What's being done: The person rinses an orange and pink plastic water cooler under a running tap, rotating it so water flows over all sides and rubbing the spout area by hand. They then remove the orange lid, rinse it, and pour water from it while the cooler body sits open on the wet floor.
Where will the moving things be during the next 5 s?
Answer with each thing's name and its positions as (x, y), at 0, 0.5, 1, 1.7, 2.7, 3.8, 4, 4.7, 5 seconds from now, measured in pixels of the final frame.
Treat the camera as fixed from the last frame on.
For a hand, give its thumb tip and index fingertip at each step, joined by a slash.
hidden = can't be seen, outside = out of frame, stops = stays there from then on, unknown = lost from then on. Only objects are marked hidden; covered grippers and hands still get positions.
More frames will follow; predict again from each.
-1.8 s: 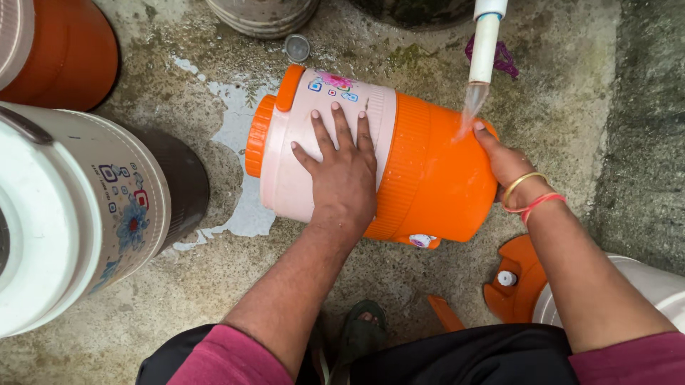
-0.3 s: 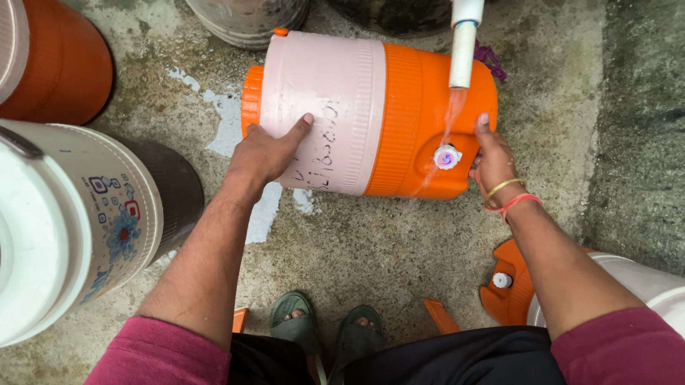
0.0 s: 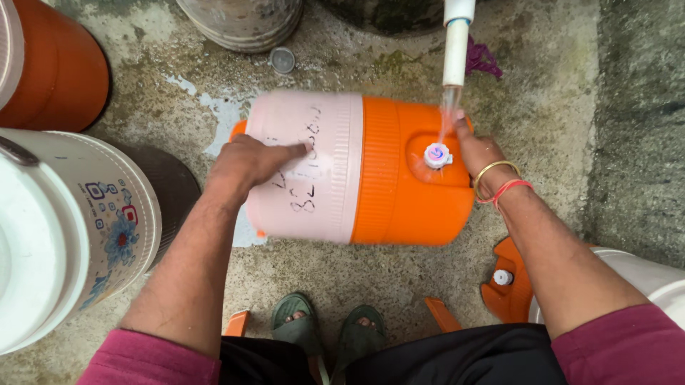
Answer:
orange and pink plastic water cooler: (355, 169) (359, 162) (359, 152) (362, 138) (385, 189) (385, 183) (392, 174) stops
left hand: (306, 151)/(257, 157) (357, 162)/(317, 106) (361, 166)/(332, 99) (306, 135)/(238, 121) (365, 194)/(324, 111) (372, 176)/(329, 110) (374, 156)/(334, 108) (373, 148)/(331, 104) (361, 148)/(293, 90)
right hand: (456, 114)/(455, 151) (451, 122)/(472, 109) (458, 135)/(446, 149) (475, 102)/(465, 133) (430, 145)/(423, 140) (433, 139)/(425, 128) (435, 127)/(446, 131) (397, 137)/(417, 107) (484, 139)/(508, 134)

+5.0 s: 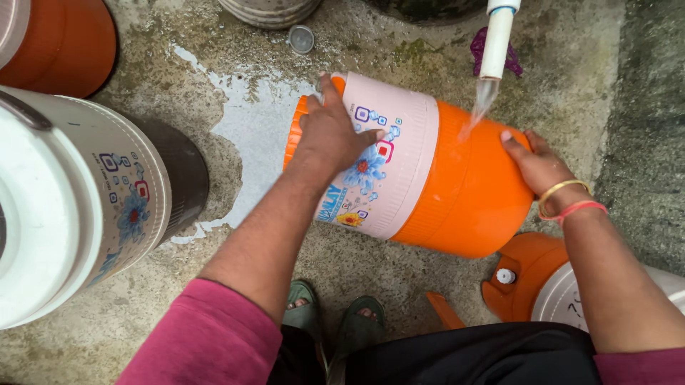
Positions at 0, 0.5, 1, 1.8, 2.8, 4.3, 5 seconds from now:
orange and pink plastic water cooler: (412, 166) (419, 153) (402, 151) (358, 140) (358, 144) (369, 150) (381, 139)
left hand: (383, 137)/(317, 71) (342, 120)/(286, 81) (345, 118)/(307, 132) (388, 191)/(380, 81) (367, 199)/(377, 118) (382, 172)/(405, 120) (384, 198)/(419, 109)
right hand: (505, 136)/(527, 133) (514, 145)/(519, 137) (494, 127)/(488, 120) (433, 104)/(444, 79) (456, 92)/(464, 90) (479, 104)/(487, 124) (431, 116)/(448, 88)

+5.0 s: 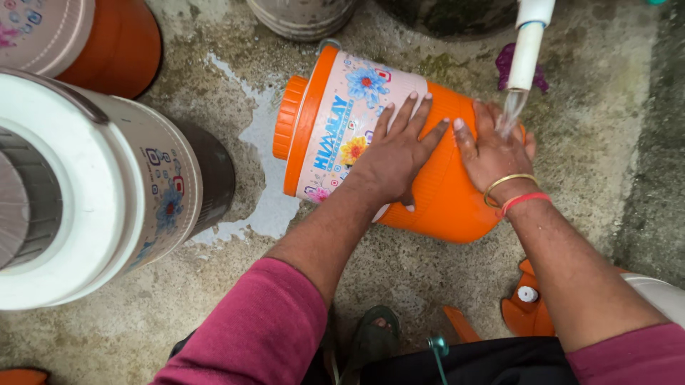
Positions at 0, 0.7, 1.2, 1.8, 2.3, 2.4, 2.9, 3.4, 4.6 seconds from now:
orange and pink plastic water cooler: (405, 148) (399, 150) (427, 159) (410, 179) (382, 189) (385, 186) (375, 161) (375, 175) (391, 190)
left hand: (406, 205)/(444, 119) (396, 110)/(343, 67) (426, 139)/(402, 96) (344, 132)/(337, 162) (302, 141)/(299, 167) (304, 134)/(284, 159) (433, 173)/(408, 113) (430, 197)/(418, 130) (448, 225)/(442, 159)
right hand: (456, 126)/(474, 100) (457, 113)/(489, 88) (492, 91)/(517, 68) (504, 125)/(533, 139) (480, 137)/(494, 148) (484, 146)/(496, 160) (473, 152)/(483, 144) (517, 170)/(531, 142) (479, 132)/(472, 126)

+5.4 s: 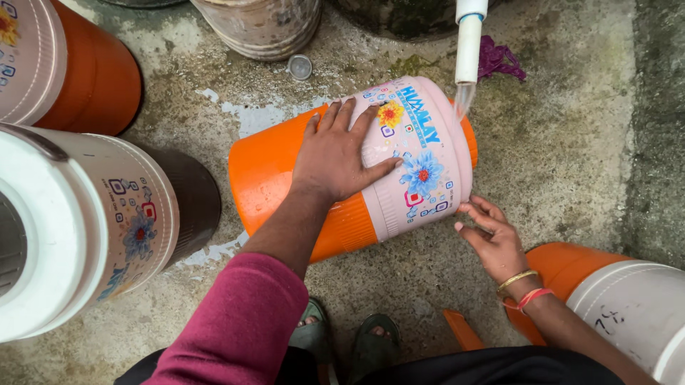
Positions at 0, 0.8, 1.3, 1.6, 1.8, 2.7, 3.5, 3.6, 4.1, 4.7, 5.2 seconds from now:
orange and pink plastic water cooler: (355, 171) (356, 184) (364, 207) (371, 195) (363, 190) (302, 194) (360, 199) (378, 199) (330, 212) (374, 142) (375, 134)
left hand: (399, 165)/(372, 104) (411, 201)/(386, 135) (419, 256)/(411, 194) (423, 205)/(402, 161) (313, 142)/(261, 133) (244, 144)/(201, 145) (263, 144)/(249, 177) (297, 129)/(306, 160) (306, 133)/(262, 109) (299, 134)/(269, 126) (302, 114)/(259, 70)
right hand: (459, 228)/(460, 206) (421, 120)/(427, 99) (451, 151)/(454, 135) (478, 153)/(473, 149) (472, 154)/(452, 158) (429, 169)/(420, 172) (474, 151)/(466, 140) (473, 157)/(479, 140) (342, 167)/(417, 118) (335, 188)/(399, 66) (329, 188)/(390, 64)

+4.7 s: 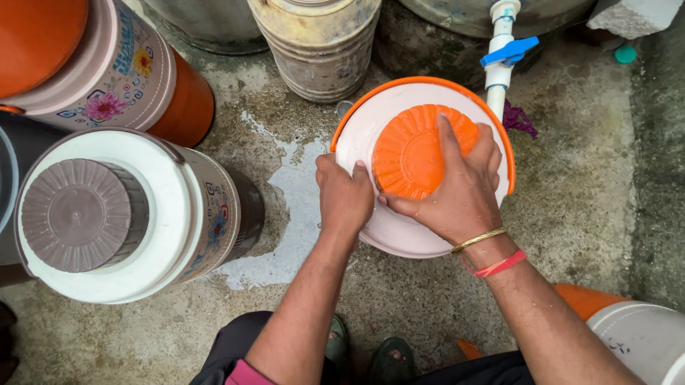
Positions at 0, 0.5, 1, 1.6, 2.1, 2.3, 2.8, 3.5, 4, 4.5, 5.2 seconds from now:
orange and pink plastic water cooler: (420, 171) (421, 165) (440, 202) (442, 208) (432, 210) (425, 205) (429, 208) (441, 210) stops
left hand: (359, 160)/(333, 153) (362, 145)/(332, 110) (376, 162)/(366, 136) (391, 154)/(381, 133) (376, 154)/(363, 135) (370, 152)/(357, 135) (371, 154)/(360, 134) (390, 155)/(379, 135) (440, 155)/(429, 118) (422, 151)/(413, 138) (394, 157)/(382, 148)
right hand: (387, 203)/(446, 117) (380, 204)/(438, 114) (398, 237)/(463, 150) (426, 268)/(409, 164) (402, 247)/(497, 179) (379, 240)/(468, 169) (390, 253)/(448, 162) (410, 263)/(427, 158) (462, 194)/(518, 181) (445, 204)/(514, 153) (419, 260)/(425, 162)

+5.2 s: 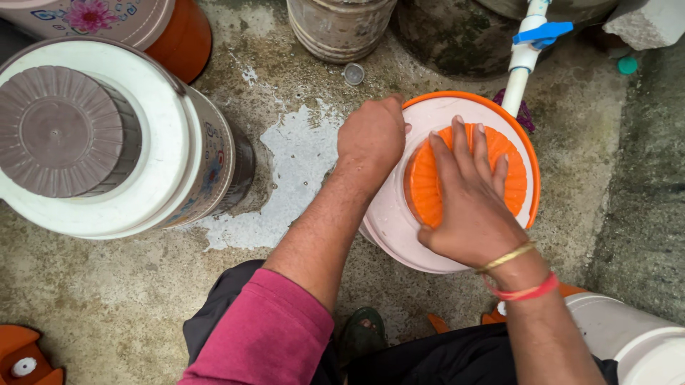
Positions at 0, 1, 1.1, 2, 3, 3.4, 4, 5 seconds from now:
left hand: (408, 126)/(397, 116) (406, 124)/(397, 115) (407, 123)/(398, 114) (407, 124)/(398, 113) (479, 128)/(475, 123) (465, 121)/(454, 124) (459, 121)/(427, 123) (458, 127)/(433, 118)
right hand: (420, 232)/(443, 134) (407, 200)/(492, 134) (410, 203)/(487, 133) (415, 226)/(462, 137) (429, 213)/(499, 126) (479, 185)/(547, 156) (476, 176)/(532, 140) (493, 171)/(531, 173)

